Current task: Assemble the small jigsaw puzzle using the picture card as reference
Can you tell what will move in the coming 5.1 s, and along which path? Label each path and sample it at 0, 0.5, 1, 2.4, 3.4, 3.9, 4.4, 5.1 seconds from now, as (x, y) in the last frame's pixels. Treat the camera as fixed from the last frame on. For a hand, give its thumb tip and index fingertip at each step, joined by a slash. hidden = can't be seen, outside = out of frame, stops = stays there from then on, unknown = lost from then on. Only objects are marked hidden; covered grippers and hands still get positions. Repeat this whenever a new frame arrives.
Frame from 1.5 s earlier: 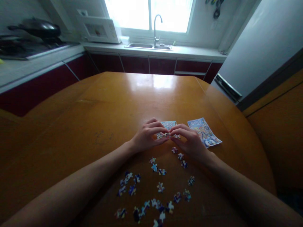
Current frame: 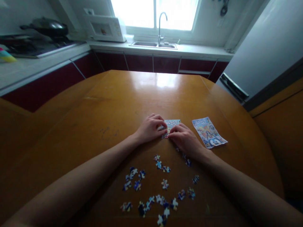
left hand: (167, 130)/(167, 129) (161, 125)/(166, 128) (161, 128)/(169, 134) (163, 128)/(170, 136) (161, 126)/(169, 133) (158, 128)/(169, 134) stops
right hand: (170, 137)/(167, 141) (189, 126)/(181, 127) (191, 131)/(184, 134) (188, 136)/(181, 139) (189, 139)/(186, 143) (190, 139)/(192, 145) (189, 139)/(192, 145) (161, 157)/(158, 161)

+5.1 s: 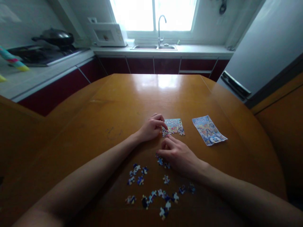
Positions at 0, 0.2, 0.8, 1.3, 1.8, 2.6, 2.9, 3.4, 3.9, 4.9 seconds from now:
dark multicolored jigsaw piece: (195, 175) (195, 175) (195, 175) (195, 175) (195, 175) (195, 175) (192, 166) (186, 152) (180, 140) (175, 134)
left hand: (159, 127)/(168, 131) (159, 127)/(168, 131) (160, 127)/(168, 131) (160, 126)/(168, 130) (160, 126)/(168, 130) (160, 125)/(168, 130) (161, 125)/(167, 130) (163, 126)/(169, 130) (176, 142)/(180, 137) (172, 136)/(172, 134)
right hand: (162, 154)/(160, 158) (160, 154)/(159, 157) (162, 151)/(161, 154) (164, 149)/(166, 154) (176, 139)/(170, 141) (196, 171)/(193, 175) (195, 170)/(190, 174) (193, 159)/(191, 163) (181, 142)/(183, 139) (179, 137)/(178, 135)

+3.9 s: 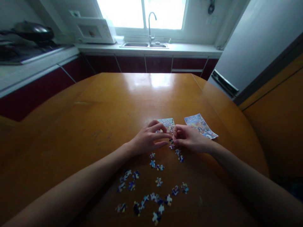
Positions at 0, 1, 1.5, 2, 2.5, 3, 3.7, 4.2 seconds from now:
dark multicolored jigsaw piece: (172, 140) (166, 135) (166, 134) (167, 135) (168, 132) (166, 132) (168, 132) (165, 135)
left hand: (168, 143)/(172, 138) (164, 137)/(164, 135) (164, 138)/(164, 135) (165, 134)/(166, 135) (166, 134)/(165, 130) (168, 140)/(163, 132) (167, 135)/(168, 132) (168, 142)/(164, 135)
right hand: (173, 143)/(175, 139) (171, 138)/(169, 135) (170, 138)/(169, 138) (170, 137)/(169, 139) (170, 132)/(172, 133) (170, 135)/(169, 135) (170, 133)/(172, 135) (168, 138)/(167, 138)

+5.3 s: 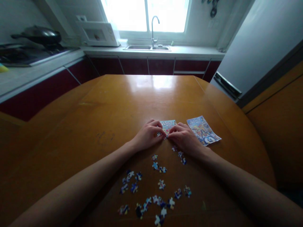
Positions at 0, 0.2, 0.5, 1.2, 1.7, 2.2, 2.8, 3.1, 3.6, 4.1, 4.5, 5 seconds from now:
left hand: (165, 136)/(166, 137) (165, 136)/(166, 137) (162, 134)/(167, 137) (163, 135)/(171, 135) (166, 138)/(172, 136) (163, 130)/(164, 134) (165, 134)/(167, 137) (164, 132)/(168, 135) stops
right hand: (169, 136)/(167, 141) (170, 138)/(168, 141) (178, 130)/(172, 134) (188, 127)/(179, 128) (179, 139)/(177, 145) (182, 140)/(181, 146) stops

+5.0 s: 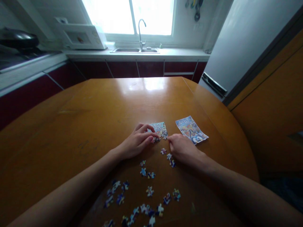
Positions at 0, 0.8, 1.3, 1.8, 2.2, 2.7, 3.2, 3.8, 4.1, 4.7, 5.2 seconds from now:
pale multicolored jigsaw piece: (150, 190) (150, 190) (150, 190) (150, 190) (150, 190) (150, 190) (150, 190) (149, 193) (154, 171) (160, 138) (161, 139)
left hand: (153, 138)/(159, 138) (154, 138)/(160, 139) (151, 134)/(155, 133) (150, 134)/(155, 133) (150, 134)/(155, 133) (149, 133)/(154, 133) (149, 132)/(154, 132) (149, 133)/(154, 133) (150, 133)/(154, 133) (154, 142)/(160, 142) (155, 142)/(160, 142)
right hand: (170, 143)/(169, 148) (171, 143)/(171, 149) (171, 143)/(171, 149) (172, 143)/(171, 150) (172, 143)/(171, 150) (173, 143)/(171, 150) (173, 143)/(172, 150) (154, 192)/(154, 191) (152, 198)/(152, 204) (164, 139)/(162, 141) (163, 138)/(163, 140)

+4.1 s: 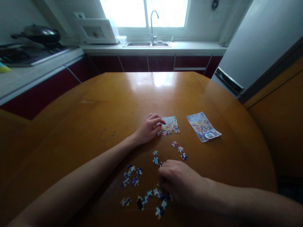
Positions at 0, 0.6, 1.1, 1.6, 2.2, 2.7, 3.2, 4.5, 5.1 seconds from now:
pale multicolored jigsaw piece: (165, 160) (172, 131) stops
left hand: (161, 125)/(166, 126) (166, 134)/(171, 134) (166, 134)/(171, 134) (166, 135)/(173, 134) (167, 136)/(175, 133) (167, 136)/(175, 131) (165, 129)/(171, 123) (161, 122)/(165, 119) (161, 122)/(165, 121)
right hand: (163, 184)/(163, 188) (175, 131)/(173, 133) (174, 131)/(174, 133) (179, 131)/(173, 134) (184, 127)/(178, 131) (181, 136)/(179, 139) (178, 148)/(175, 149) (185, 135)/(184, 141) (182, 142)/(181, 143)

